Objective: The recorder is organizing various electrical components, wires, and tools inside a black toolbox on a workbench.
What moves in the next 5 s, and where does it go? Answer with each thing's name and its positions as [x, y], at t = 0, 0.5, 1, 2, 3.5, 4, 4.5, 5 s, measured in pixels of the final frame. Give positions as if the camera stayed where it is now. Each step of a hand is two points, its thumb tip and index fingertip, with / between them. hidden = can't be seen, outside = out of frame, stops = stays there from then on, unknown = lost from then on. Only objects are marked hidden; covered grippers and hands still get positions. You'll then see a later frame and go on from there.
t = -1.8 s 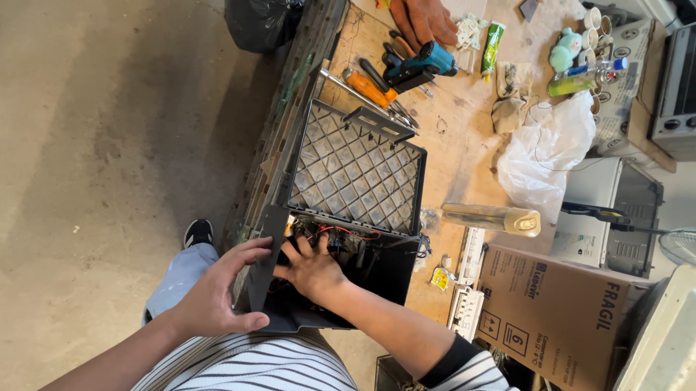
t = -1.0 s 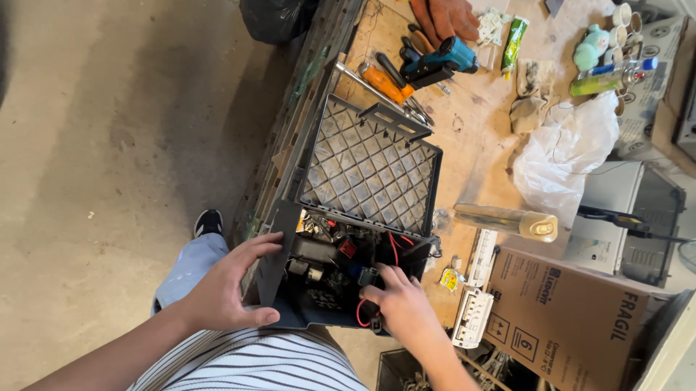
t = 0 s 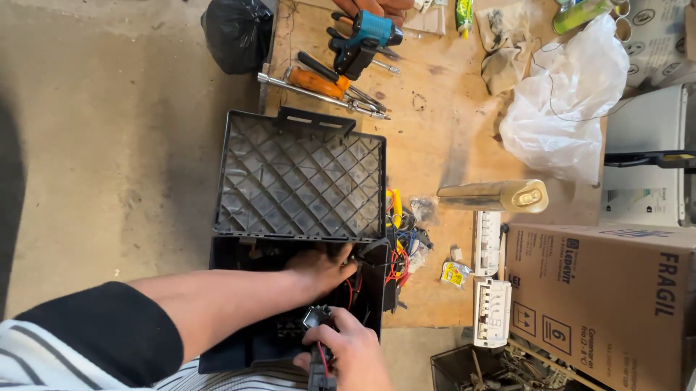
gray electrical connector with red wire: [320, 348] [319, 351] [318, 357] [317, 358] [329, 339] [321, 345] [324, 344] [308, 290]
pile of small electrical parts and wires: [299, 269] [293, 268] [295, 285] [295, 286] [310, 268] [301, 279] [304, 280] [271, 280]
left hand: [330, 276]/[347, 268] [348, 273]/[345, 256] [243, 343]/[258, 330] [254, 300]/[254, 300] [313, 285]/[314, 278] [325, 271]/[327, 264] [304, 263]/[305, 260] [224, 258]/[211, 218]
right hand: [299, 364]/[312, 340] [299, 370]/[313, 345] [295, 371]/[314, 348] [296, 363]/[316, 347] [304, 355]/[315, 329] [299, 361]/[313, 334] [303, 360]/[315, 332] [289, 299]/[292, 278]

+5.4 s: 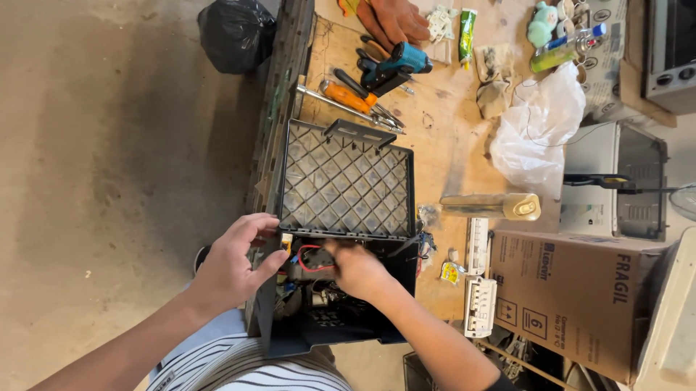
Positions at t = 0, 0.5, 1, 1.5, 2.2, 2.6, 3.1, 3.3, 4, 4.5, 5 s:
black plastic toolbox with hinged lid: [339, 237] [336, 236] [339, 229] [335, 235] [354, 229] [352, 232] stops
gray electrical connector with red wire: [318, 258] [363, 270] hidden hidden hidden hidden hidden hidden hidden hidden hidden
pile of small electrical parts and wires: [309, 285] [309, 285] [309, 269] [313, 275] [319, 264] [318, 267] [319, 268] [320, 269] [329, 272] [325, 272] [334, 265]
left hand: [283, 255]/[274, 223] [277, 254]/[268, 221] [274, 244]/[264, 212] [272, 246]/[263, 215] [290, 241]/[282, 207] [291, 247]/[285, 212] [287, 246]/[280, 211] [287, 247]/[281, 213] [295, 250]/[291, 216] stops
right hand: [324, 270]/[322, 246] [361, 285]/[366, 252] [357, 303]/[331, 276] [364, 262]/[366, 261] [347, 294]/[328, 290] [367, 275]/[360, 271] [366, 269]/[358, 262] [366, 267]/[348, 257] [306, 294]/[288, 292] [367, 272]/[353, 244] [297, 297]/[288, 291]

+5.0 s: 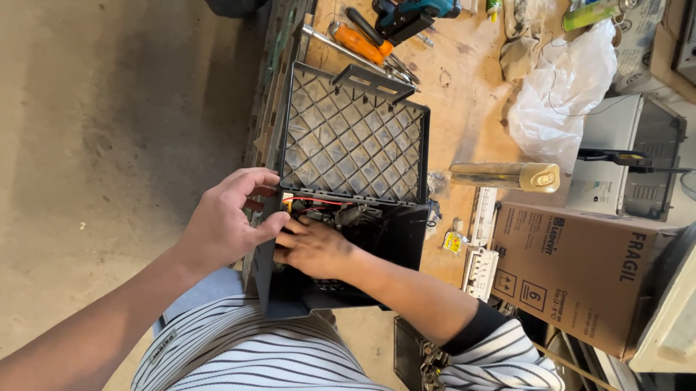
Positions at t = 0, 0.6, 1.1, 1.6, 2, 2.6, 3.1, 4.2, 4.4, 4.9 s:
pile of small electrical parts and wires: [328, 228] [320, 241] [328, 236] [322, 246] [328, 243] [332, 237] [333, 244] [334, 236] [330, 236] [332, 242]
right hand: [293, 263]/[283, 257] [365, 270]/[366, 264] [295, 267]/[284, 262] [364, 285]/[363, 282] [382, 287]/[376, 266] [322, 271]/[314, 266] [386, 269]/[374, 262] [308, 268]/[300, 265] [317, 271]/[307, 270] [373, 273]/[351, 253]

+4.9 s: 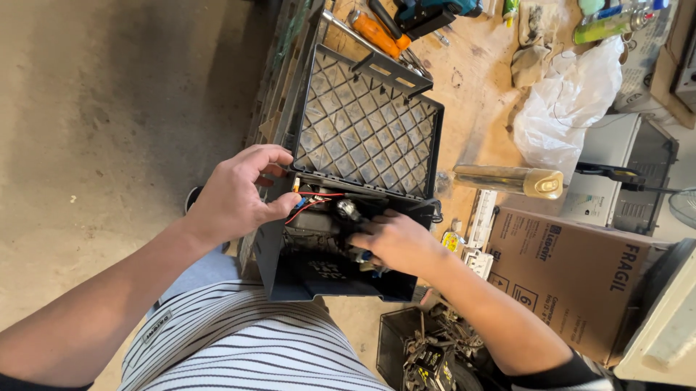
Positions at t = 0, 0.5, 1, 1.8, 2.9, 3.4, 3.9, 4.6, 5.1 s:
black plastic toolbox with hinged lid: [357, 188] [352, 187] [345, 184] [350, 186] [347, 191] [345, 188] [340, 186] [336, 181] [329, 190]
pile of small electrical parts and wires: [335, 228] [331, 229] [323, 226] [323, 229] [324, 228] [330, 222] [332, 224] [325, 221] [313, 236]
left hand: [297, 200]/[288, 160] [292, 198]/[284, 160] [284, 198]/[275, 159] [288, 196]/[280, 157] [290, 201]/[281, 161] [287, 202]/[277, 160] [279, 202]/[268, 161] [277, 200]/[262, 158] [279, 205]/[271, 173]
right hand: [375, 260]/[354, 240] [382, 261]/[368, 239] [376, 253]/[364, 236] [342, 258]/[338, 256] [296, 233]/[296, 211] [307, 255]/[291, 242] [276, 231]/[282, 208] [311, 265]/[282, 265] [384, 249]/[386, 242]

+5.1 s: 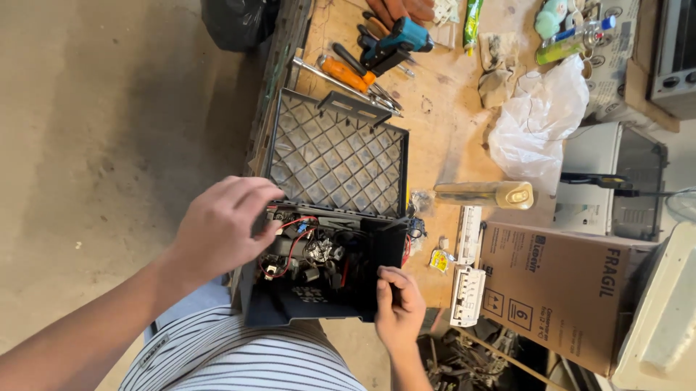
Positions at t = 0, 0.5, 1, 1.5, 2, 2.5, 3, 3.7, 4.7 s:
black plastic toolbox with hinged lid: [329, 215] [322, 215] [320, 209] [317, 209] [318, 208] [319, 204] [314, 205] [317, 200] [310, 192]
pile of small electrical parts and wires: [309, 255] [307, 255] [313, 249] [302, 243] [306, 244] [303, 248] [300, 248] [303, 239] [301, 234]
left hand: [281, 223]/[277, 192] [344, 247]/[357, 226] [301, 288]/[309, 268] [329, 250]/[341, 229] [295, 282]/[297, 277] [266, 293]/[274, 276] [255, 269]/[279, 243] [248, 271]/[256, 268] [274, 238]/[278, 236]
right hand: [379, 279]/[381, 272] [374, 275]/[379, 272] [377, 275]/[382, 272] [381, 275]/[389, 268] [380, 276]/[387, 271] [381, 272]/[387, 268] [373, 273]/[379, 269] [373, 267]/[378, 264] [411, 271]/[408, 259]

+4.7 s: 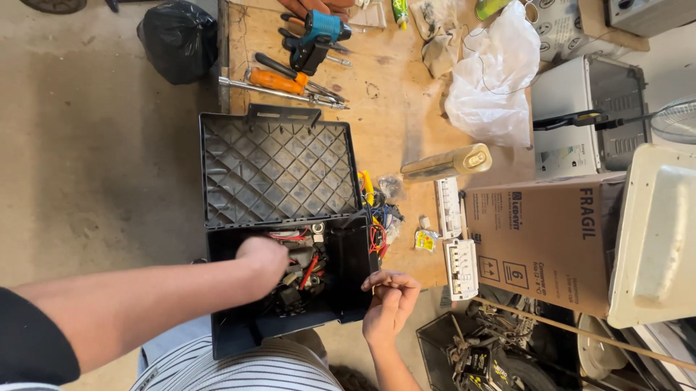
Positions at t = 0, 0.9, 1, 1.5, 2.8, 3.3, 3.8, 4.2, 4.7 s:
black plastic toolbox with hinged lid: [286, 226] [286, 225] [288, 225] [285, 223] [290, 211] [293, 210] [262, 217] [231, 216] [231, 211]
pile of small electrical parts and wires: [291, 267] [301, 261] [298, 261] [296, 263] [298, 259] [287, 261] [259, 261] stops
left hand: [264, 275]/[268, 273] [282, 274]/[277, 271] [283, 268]/[283, 266] [280, 278]/[278, 273] [316, 245]/[316, 244] [292, 231]/[300, 223] [196, 273]/[172, 223] [165, 283]/[150, 232] [165, 278]/[152, 248]
right hand: [397, 291]/[394, 279] [404, 290]/[395, 278] [404, 290]/[395, 278] [392, 284]/[383, 276] [388, 270]/[383, 266] [381, 267]/[379, 268] [285, 301]/[299, 272] [382, 222]/[384, 214] [341, 223]/[372, 188]

